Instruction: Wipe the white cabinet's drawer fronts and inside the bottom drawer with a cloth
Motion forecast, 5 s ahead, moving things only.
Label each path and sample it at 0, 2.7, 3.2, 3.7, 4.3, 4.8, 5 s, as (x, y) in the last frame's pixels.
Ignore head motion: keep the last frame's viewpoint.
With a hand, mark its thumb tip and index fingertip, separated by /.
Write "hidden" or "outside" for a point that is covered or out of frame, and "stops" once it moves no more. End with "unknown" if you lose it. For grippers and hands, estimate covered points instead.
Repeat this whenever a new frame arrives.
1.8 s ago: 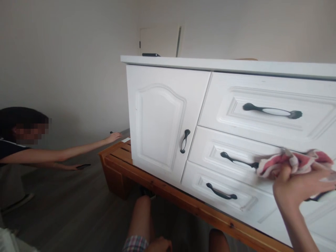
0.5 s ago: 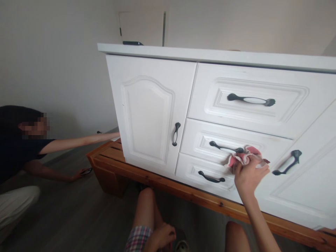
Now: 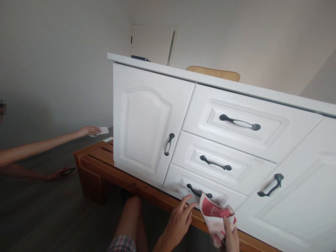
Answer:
red and white cloth: (215, 217) (215, 192) hidden hidden (165, 212) (176, 174) (182, 176)
white drawer with black handle: (200, 192) (193, 218) (187, 213) (178, 203) (183, 209) (195, 205) (197, 209)
left hand: (187, 213)/(196, 204) (157, 199)/(161, 199) (156, 195)/(164, 193) (163, 197)/(163, 191) (164, 204)/(164, 197) (164, 201)/(169, 196) (161, 205)/(162, 198)
right hand: (225, 213)/(228, 213) (219, 200)/(210, 189) unknown

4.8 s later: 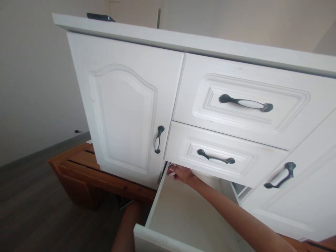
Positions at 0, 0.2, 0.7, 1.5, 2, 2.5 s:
red and white cloth: (172, 172) (179, 172) (192, 178) (187, 197) (174, 206) (181, 208)
white drawer with black handle: (194, 220) (197, 223) (201, 229) (199, 230) (196, 231) (194, 230)
left hand: (157, 207)/(164, 200) (154, 212)/(156, 203) (153, 216)/(154, 208) (146, 204)/(158, 200) (160, 210)/(161, 201) (164, 210)/(166, 199)
right hand: (175, 175)/(171, 171) (182, 176)/(177, 172) (198, 188)/(186, 174) (194, 194)/(184, 187) (177, 200)/(165, 194) (189, 201)/(181, 195)

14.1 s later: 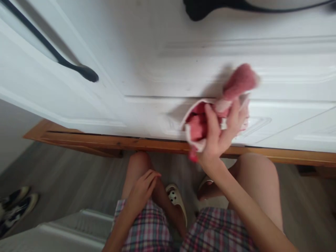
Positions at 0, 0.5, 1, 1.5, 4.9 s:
red and white cloth: (213, 115) (150, 128) (211, 145) (258, 139) hidden
white drawer with black handle: (231, 120) (231, 120) (231, 120) (231, 120) (222, 183)
left hand: (157, 178)/(163, 178) (162, 177)/(167, 179) (165, 177)/(168, 180) (165, 179)/(169, 182) (201, 243)/(214, 230)
right hand: (203, 121)/(205, 106) (150, 140)/(136, 132) (211, 146)/(203, 145) (251, 141)/(245, 143) unknown

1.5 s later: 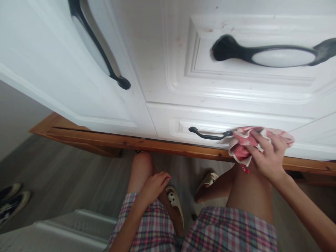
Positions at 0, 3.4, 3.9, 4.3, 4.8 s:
red and white cloth: (253, 143) hidden hidden hidden (176, 134)
white drawer with black handle: (211, 129) (219, 166) (216, 181) (210, 181) (214, 188)
left hand: (168, 178)/(171, 181) (207, 226)/(218, 215) outside/(220, 242) outside/(223, 251) outside/(221, 250)

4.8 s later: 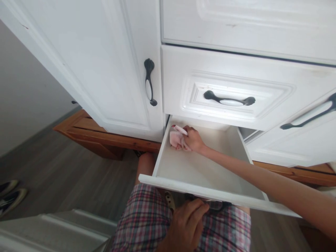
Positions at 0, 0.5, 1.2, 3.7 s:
red and white cloth: (179, 138) (177, 127) (172, 163) hidden
right hand: (186, 136)/(182, 132) (173, 135)/(174, 124) (176, 182)/(164, 169) unknown

